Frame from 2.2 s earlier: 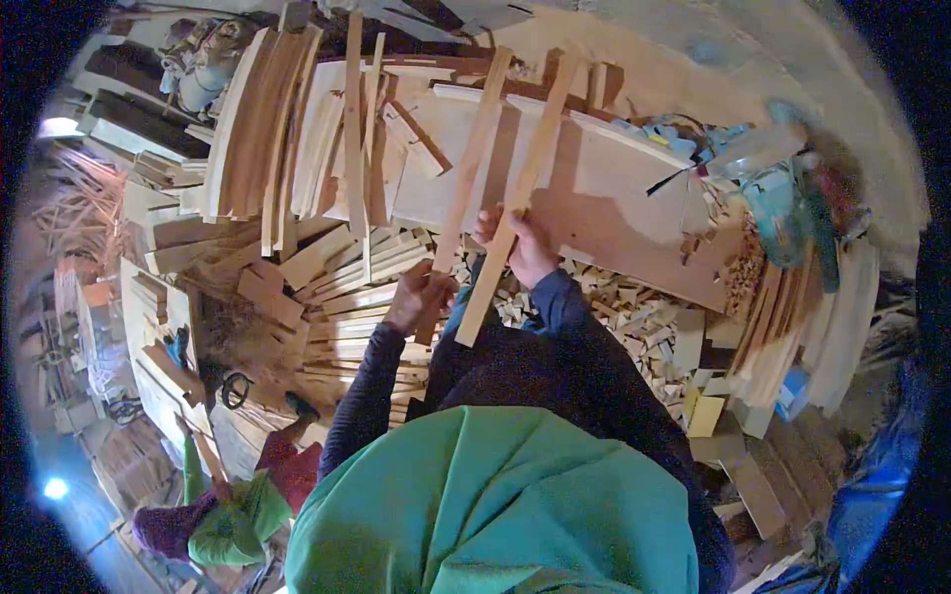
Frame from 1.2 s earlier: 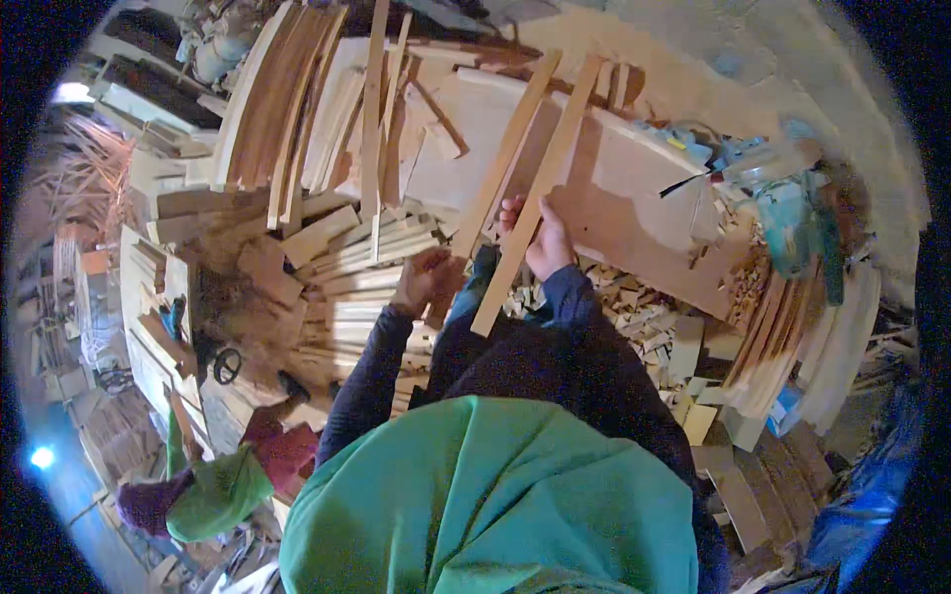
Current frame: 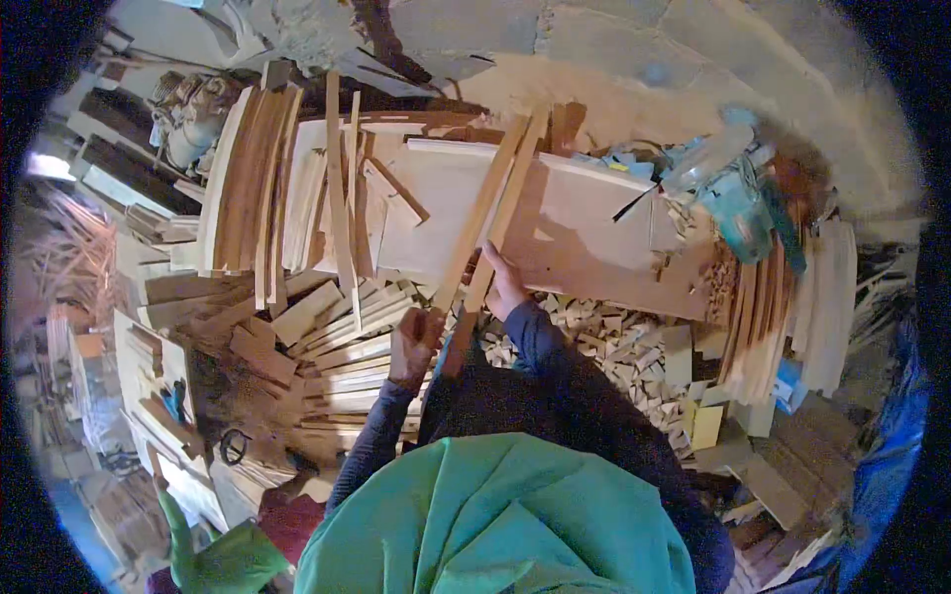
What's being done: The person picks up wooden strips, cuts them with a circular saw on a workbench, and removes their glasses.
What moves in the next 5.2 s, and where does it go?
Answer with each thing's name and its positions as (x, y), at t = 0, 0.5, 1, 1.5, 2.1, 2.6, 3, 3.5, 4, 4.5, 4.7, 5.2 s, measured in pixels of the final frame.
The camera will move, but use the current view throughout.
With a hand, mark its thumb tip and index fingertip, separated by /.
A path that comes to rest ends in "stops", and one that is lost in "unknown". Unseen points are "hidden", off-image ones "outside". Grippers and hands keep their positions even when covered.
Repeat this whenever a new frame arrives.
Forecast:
long wooden strip: (477, 218) (479, 257) (485, 200) (503, 207) (545, 214) (552, 166) (550, 166) (572, 171) stops
long wooden strip: (501, 223) (506, 225) (507, 204) (524, 206) (548, 225) (550, 175) (548, 176) (571, 179) stops
left hand: (441, 319)/(435, 325) (389, 383)/(382, 386) (454, 316)/(442, 303) (439, 336)/(438, 308) (441, 241)/(452, 214) (452, 158)/(458, 143) (452, 160)/(454, 139) (546, 181)/(556, 152) (557, 183)/(561, 157) stops
right hand: (488, 244)/(477, 249) (496, 234)/(489, 238) (493, 249)/(472, 249) (483, 248)/(481, 242) (573, 214)/(568, 215) (577, 183)/(572, 185) (598, 194)/(593, 192) (642, 216)/(648, 212) (648, 208)/(653, 202) (641, 206)/(651, 199) stops

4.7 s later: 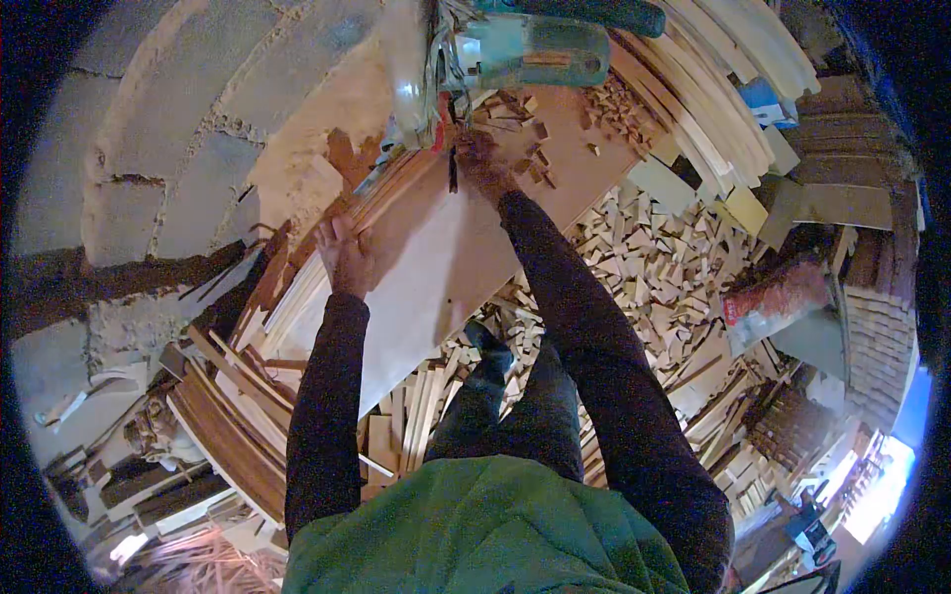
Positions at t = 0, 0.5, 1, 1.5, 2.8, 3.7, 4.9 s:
long wooden strip: (373, 206) (372, 206) (366, 208) (365, 210) (359, 213) stops
long wooden strip: (380, 212) (380, 212) (374, 214) (373, 215) (367, 219) stops
teal circular miter saw: (513, 46) (513, 46) (513, 46) (513, 46) (508, 41) (514, 46) (520, 104)
left hand: (365, 231)/(345, 218) (371, 235)/(347, 220) (402, 196)/(373, 169) (405, 192)/(376, 164) (402, 189)/(378, 159) (401, 192)/(377, 181) (398, 191)/(378, 173)
right hand: (458, 149)/(458, 133) (459, 150)/(458, 136) (556, 237)/(551, 235) (644, 230)/(640, 217) outside (496, 11)/outside (493, 178)/(538, 131)

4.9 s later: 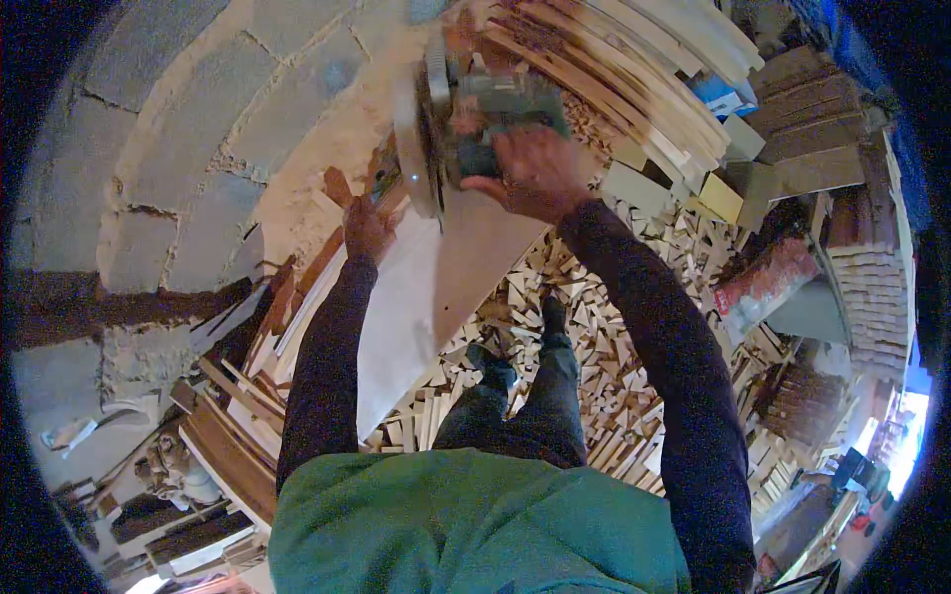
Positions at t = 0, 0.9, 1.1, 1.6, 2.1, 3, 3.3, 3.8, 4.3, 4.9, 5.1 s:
long wooden strip: (355, 238) (352, 236) (356, 240) (366, 247) (438, 144) (634, 59) (603, 59) hidden hidden hidden hidden
long wooden strip: (363, 244) (360, 242) (364, 245) (375, 254) (446, 150) (641, 64) (608, 59) hidden hidden hidden hidden
teal circular miter saw: (487, 126) (472, 74) (467, 70) (471, 74) (473, 69) (463, 64) stops
long wooden strip: (247, 408) (247, 408) (247, 408) (247, 408) (247, 408) (247, 408) (247, 408) (247, 408) (260, 428) (298, 423) (319, 411)
left hand: (392, 215)/(373, 201) (394, 216)/(368, 189) (367, 258)/(334, 230) (308, 368)/(281, 354) (325, 429)/(315, 416) (592, 294)/(582, 270) (482, 382)/(471, 367) (432, 444)/(406, 442) (334, 453)/(309, 462) (357, 470)/(372, 455) (386, 452)/(395, 442)
right hand: (468, 182)/(499, 141) (510, 46)/(463, 26) (513, 41)/(466, 25) (506, 34)/(456, 12) (499, 38)/(460, 16) (675, 170)/(683, 141) (646, 115)/(646, 93) (623, 137)/(628, 123) (581, 296)/(579, 284) (354, 440)/(359, 436) (353, 428)/(357, 429)

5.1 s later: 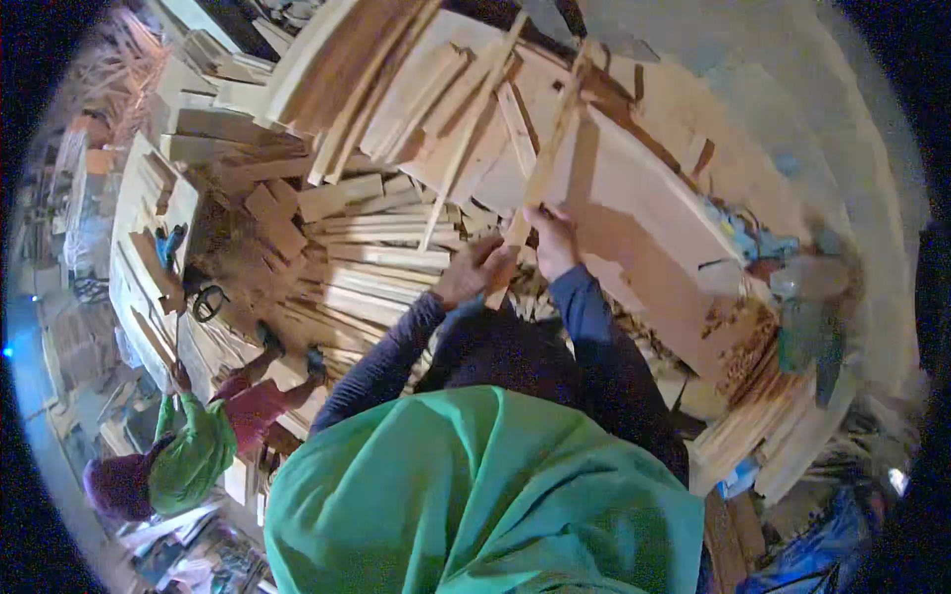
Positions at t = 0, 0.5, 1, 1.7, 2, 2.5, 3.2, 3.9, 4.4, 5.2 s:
long wooden strip: (545, 166) (556, 165) (591, 203) (602, 220) (580, 228) (589, 224) (589, 228) (602, 222) (585, 229) (594, 223)
long wooden strip: hidden hidden hidden (388, 54) (366, 53) (438, 105) (543, 225) (563, 225) (545, 235) (564, 222)
left hand: (506, 250)/(508, 252) (515, 292)/(519, 279) (466, 295)/(474, 278) (348, 147)/(341, 131) (342, 140)/(327, 131) (381, 196)/(404, 209) (447, 283)/(457, 300) (451, 306)/(452, 295) (448, 295)/(449, 287) (421, 295)/(419, 293)
right hand: (527, 207)/(520, 208) (540, 211)/(535, 209) (570, 202)/(563, 194) (604, 219)/(580, 216) (605, 211)/(579, 213) (603, 214)/(580, 215) (588, 208)/(582, 200) (606, 209)/(587, 200) (589, 206)/(581, 198) (623, 193)/(610, 190)

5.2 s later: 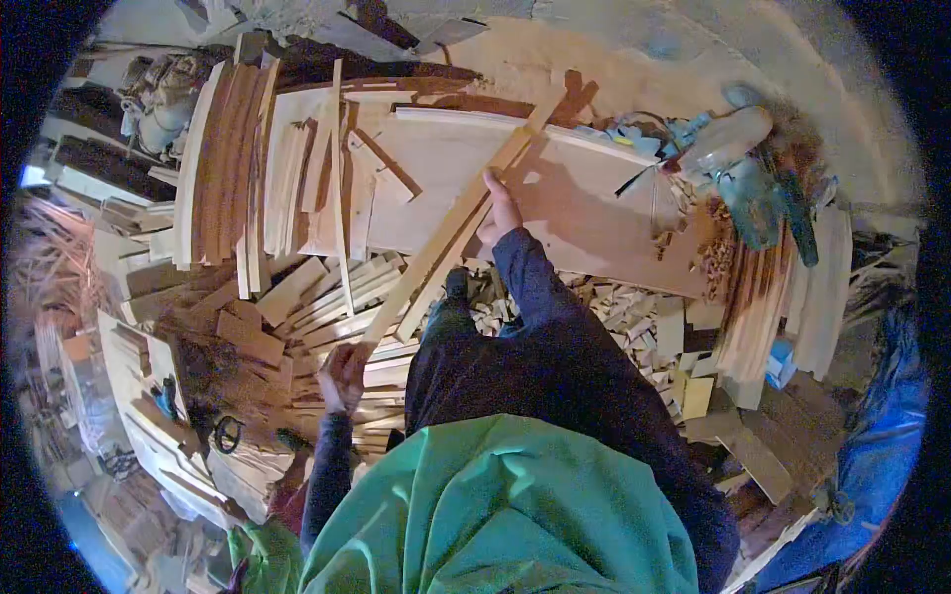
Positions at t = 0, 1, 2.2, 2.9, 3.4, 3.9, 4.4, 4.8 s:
long wooden strip: (478, 212) (482, 215) (535, 153) (554, 148) (549, 144) (556, 144) (527, 137) (521, 138)
long wooden strip: (450, 227) (467, 209) (528, 143) (543, 137) (536, 132) (540, 131) (516, 127) (508, 128)
left hand: (358, 354)/(357, 352) (379, 337)/(370, 324) (403, 155)/(417, 137) (440, 128)/(442, 117) (445, 131)/(435, 101) (441, 132)/(431, 106) (380, 111)/(365, 102) (364, 117)/(364, 116)
right hand: (486, 171)/(477, 175) (510, 174)/(490, 176) (525, 157)/(525, 154) (652, 182)/(653, 179) (624, 170)/(636, 171) (627, 171)/(652, 172) (619, 173)/(631, 171) (619, 167)/(636, 165)

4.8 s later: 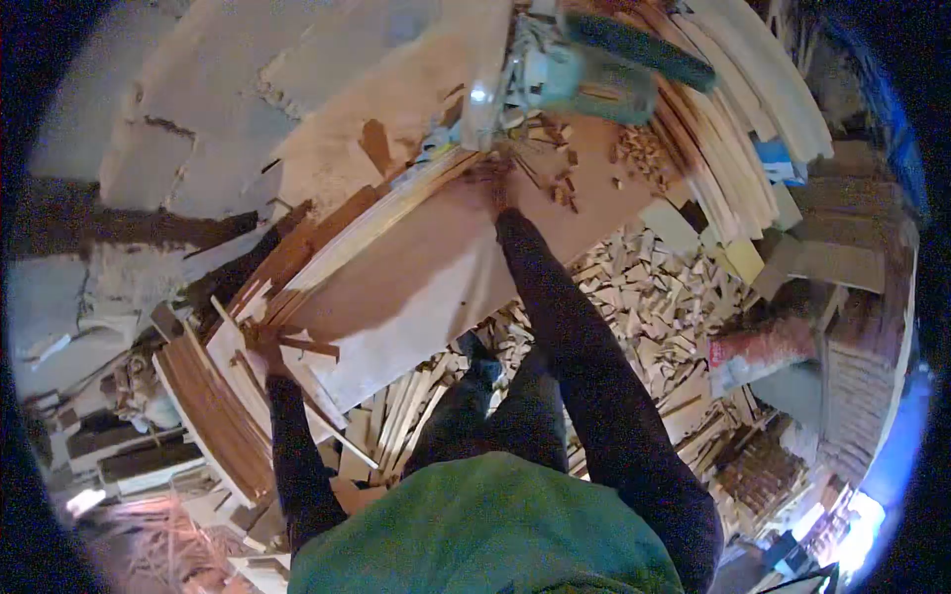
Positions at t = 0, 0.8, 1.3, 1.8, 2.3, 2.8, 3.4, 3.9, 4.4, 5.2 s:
teal circular miter saw: (572, 77) (572, 77) (572, 77) (572, 77) (572, 77) (570, 71) (567, 69) (566, 73) (560, 83) (572, 113)
long wooden strip: (371, 230) (380, 219) (384, 217) (391, 212) (386, 214) (376, 230) (364, 231) (369, 224) (365, 229) (373, 224)
long wooden strip: (366, 223) (373, 213) (377, 210) (384, 205) (378, 208) (369, 222) (357, 224) (361, 217) (357, 221) (366, 216)
left hand: (261, 324)/(260, 323) (297, 288)/(267, 278) (418, 209)/(395, 181) (433, 200)/(406, 172) (443, 189)/(411, 165) (438, 192)/(408, 166) (433, 197)/(411, 170) (427, 196)/(410, 162) (429, 194)/(413, 160) (432, 195)/(418, 162)
right hand: (476, 161)/(489, 143) (469, 162)/(476, 156) (473, 159)/(482, 153) (522, 221)/(533, 209) (649, 270)/(654, 256) (637, 49)/(640, 3) (598, 25)/(603, 9) (592, 37)/(585, 11) (580, 48)/(581, 11) (559, 156)/(592, 112)

